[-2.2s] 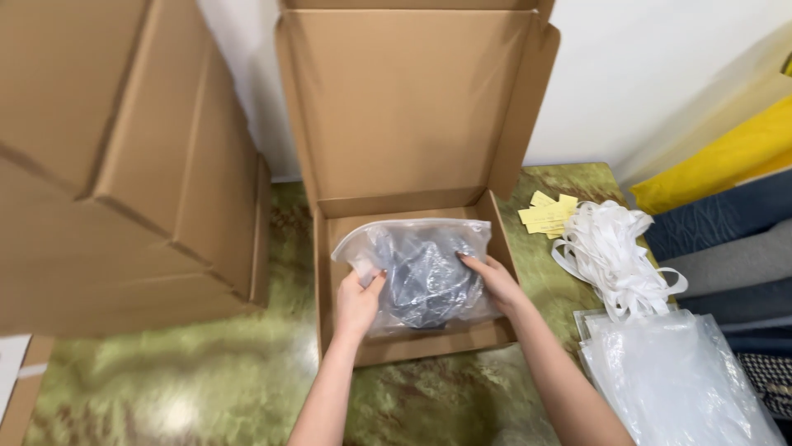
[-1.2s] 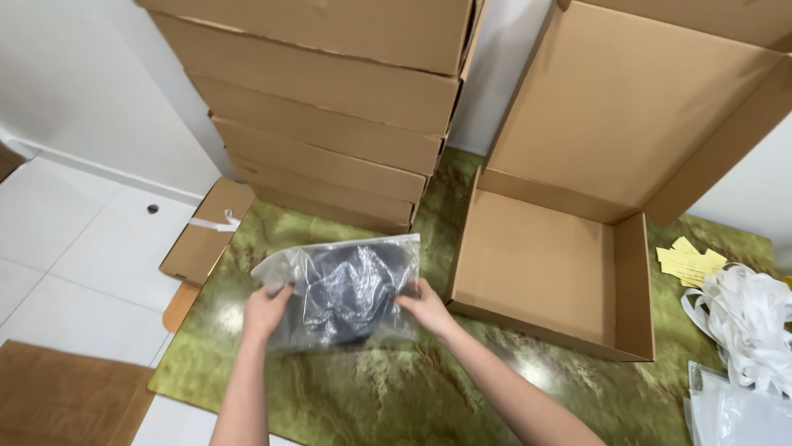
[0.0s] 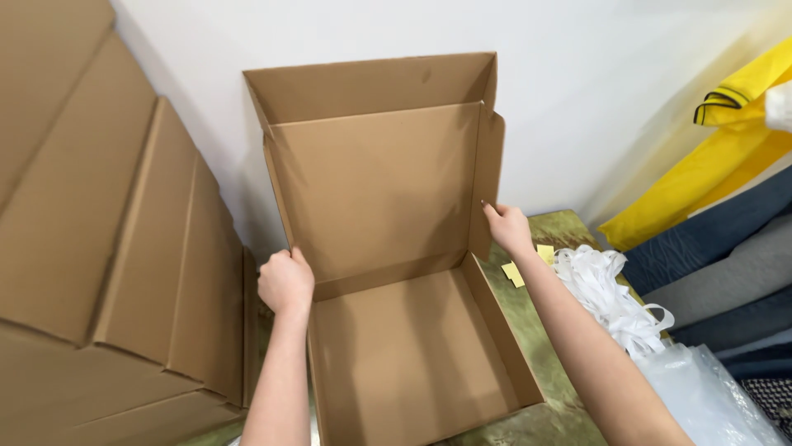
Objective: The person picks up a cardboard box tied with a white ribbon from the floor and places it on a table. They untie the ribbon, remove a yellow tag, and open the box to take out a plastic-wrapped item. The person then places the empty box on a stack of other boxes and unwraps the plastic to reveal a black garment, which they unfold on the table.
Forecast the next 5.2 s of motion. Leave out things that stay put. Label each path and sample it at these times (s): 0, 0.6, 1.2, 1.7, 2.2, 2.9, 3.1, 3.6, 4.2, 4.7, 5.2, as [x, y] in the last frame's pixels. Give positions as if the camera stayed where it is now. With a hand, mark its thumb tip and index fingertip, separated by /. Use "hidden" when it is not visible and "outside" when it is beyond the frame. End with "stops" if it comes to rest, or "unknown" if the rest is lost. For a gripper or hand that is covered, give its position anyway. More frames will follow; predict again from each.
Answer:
brown cardboard box: [396, 279] [402, 321] [420, 383] [412, 377] [418, 402] [448, 412] [450, 406] [449, 414] [450, 415] [446, 408] [444, 410]
left hand: [297, 252]/[292, 261] [300, 327]/[296, 328] outside outside outside outside outside outside outside outside outside
right hand: [480, 206]/[483, 214] [499, 273]/[496, 273] outside/[580, 390] [542, 434]/[553, 387] [584, 404]/[573, 362] [610, 342]/[603, 353] [614, 325]/[623, 358] [619, 322]/[658, 374] [617, 323]/[659, 377] [613, 326]/[650, 378] [614, 335]/[647, 379]

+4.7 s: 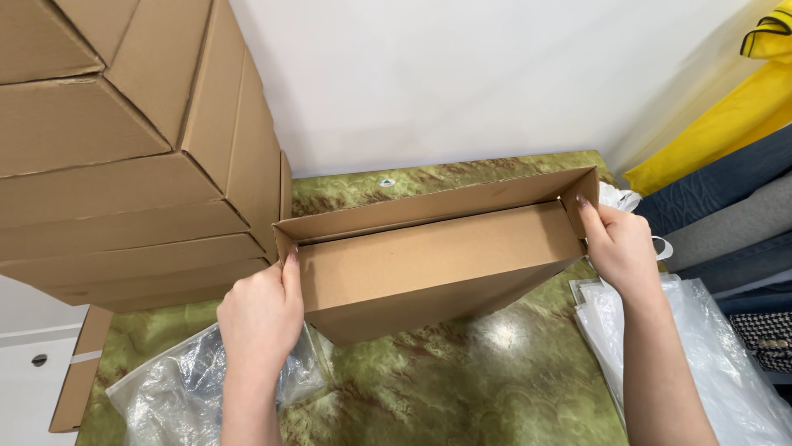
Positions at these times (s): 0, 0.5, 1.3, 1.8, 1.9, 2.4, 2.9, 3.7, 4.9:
brown cardboard box: [436, 260] [435, 264] [435, 270] [430, 252] [424, 256] [437, 271] [446, 301] [418, 271] outside
left hand: [292, 256]/[288, 299] [293, 262]/[289, 298] [329, 226]/[321, 203] [357, 241]/[334, 213] [348, 237]/[323, 211] [339, 263]/[306, 230] [337, 311]/[305, 271] [358, 318]/[332, 313] unknown
right hand: [583, 200]/[605, 241] [583, 209]/[605, 246] [542, 185]/[517, 174] [451, 227]/[460, 190] [479, 216]/[498, 184] [547, 243]/[553, 236] [574, 285]/[590, 247] [502, 288]/[507, 285] outside

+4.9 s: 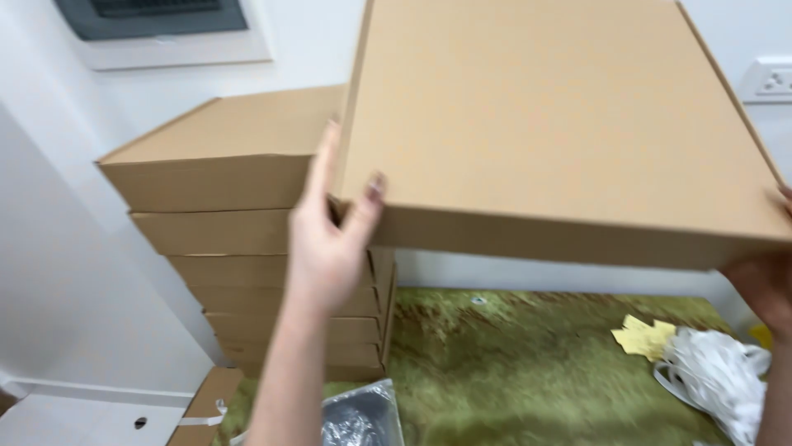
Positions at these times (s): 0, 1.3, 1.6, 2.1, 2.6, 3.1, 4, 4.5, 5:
clear plastic zip bag: [346, 421] [346, 421] outside outside [421, 445] [426, 438] outside [496, 406] [492, 384]
black garment: [355, 425] [355, 425] outside outside [420, 431] [420, 430] [436, 427] [450, 367] [451, 350]
left hand: [376, 184]/[331, 128] [145, 247]/[134, 253] [249, 430]/outside outside outside outside outside/[461, 442] [474, 415]/[473, 383] [534, 445]/[526, 417]
right hand: [768, 184]/[759, 167] [391, 223]/[389, 187] [399, 420]/[416, 396] outside/[413, 441] [498, 397]/[505, 381] [508, 424]/[500, 435] outside [589, 422]/[589, 438] [593, 445]/[614, 433]

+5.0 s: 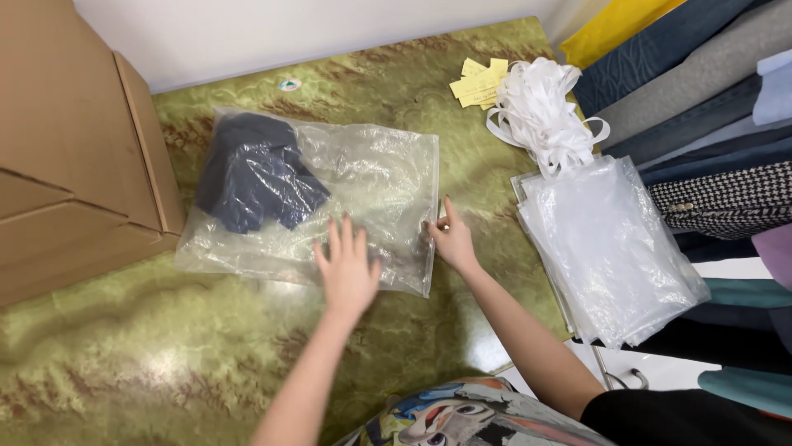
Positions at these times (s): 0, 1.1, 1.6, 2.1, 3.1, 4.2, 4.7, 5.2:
clear plastic zip bag: [319, 202] [321, 207] [325, 220] [329, 232] [307, 242] [312, 246] [312, 243] [319, 245]
black garment: [257, 173] [257, 173] [257, 173] [257, 173] [249, 182] [358, 236] [414, 272] [503, 298]
left hand: [372, 256]/[361, 229] [419, 292]/[394, 273] [410, 295]/[399, 289] [392, 290]/[390, 297] [242, 272]/[226, 253] [244, 262]/[213, 245] stops
right hand: [427, 226]/[445, 203] [416, 240]/[415, 235] [411, 270]/[404, 279] [414, 280]/[414, 282] [211, 212]/[199, 176] [318, 269]/[307, 220] [395, 297]/[380, 256] [482, 297]/[491, 260]

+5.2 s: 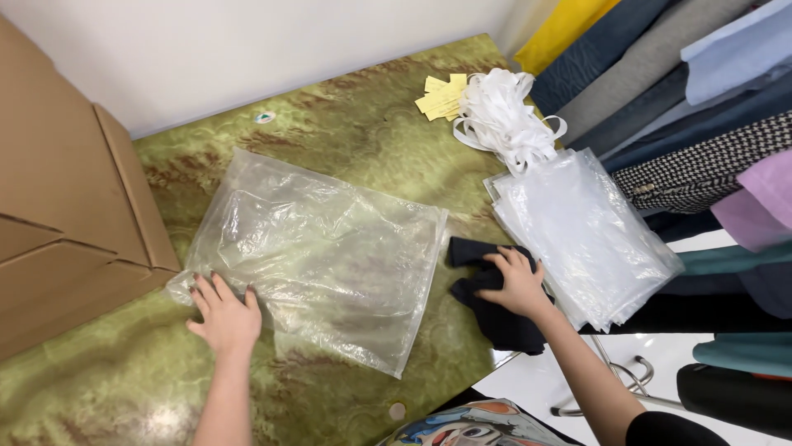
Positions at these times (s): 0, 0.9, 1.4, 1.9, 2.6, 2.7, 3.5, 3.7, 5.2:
clear plastic zip bag: [319, 260] [325, 271] [348, 257] [298, 260] [282, 265] [282, 263] [277, 268] [275, 267] [314, 295]
left hand: [249, 292]/[215, 275] [349, 366]/[342, 339] [330, 355]/[343, 340] [235, 356]/[260, 350] [202, 329]/[218, 328] [206, 327]/[218, 327] [262, 274]/[237, 257] [264, 275]/[238, 256] [276, 279]/[268, 286]
right hand: [480, 294]/[484, 258] [440, 222]/[444, 227] [486, 195]/[486, 197] [372, 220]/[372, 193] [350, 214]/[351, 216] [348, 215]/[350, 213] [271, 263]/[264, 230] [270, 265]/[264, 229] [385, 292]/[399, 281]

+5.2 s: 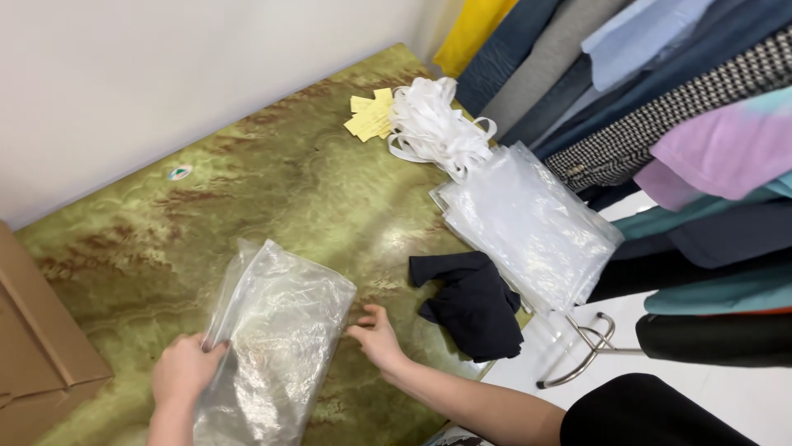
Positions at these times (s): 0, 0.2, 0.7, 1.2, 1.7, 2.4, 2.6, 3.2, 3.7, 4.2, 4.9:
clear plastic zip bag: [272, 347] [285, 340] [443, 260] [531, 222] [532, 220] [538, 227] stops
black garment: [473, 304] [473, 304] [473, 304] [479, 306] [478, 298] [428, 300] [366, 298] [342, 303] [296, 321] [287, 390] [290, 331]
left hand: [224, 343]/[217, 353] [246, 338]/[243, 349] [423, 267]/[428, 265] [519, 269]/[504, 269] [481, 287]/[459, 269] [413, 310]/[386, 307] [345, 316]/[320, 320] [354, 322]/[329, 325] [320, 365]/[319, 368] [248, 441]/outside [237, 371]/[234, 376]
right hand: [348, 327]/[360, 309] [351, 331]/[355, 325] [498, 221]/[502, 228] [561, 186]/[579, 156] [514, 216]/[529, 194] [435, 309]/[447, 266] [391, 298]/[399, 263] [349, 313]/[365, 281] [322, 368]/[315, 328] [300, 408]/[290, 376] [297, 384]/[288, 358]

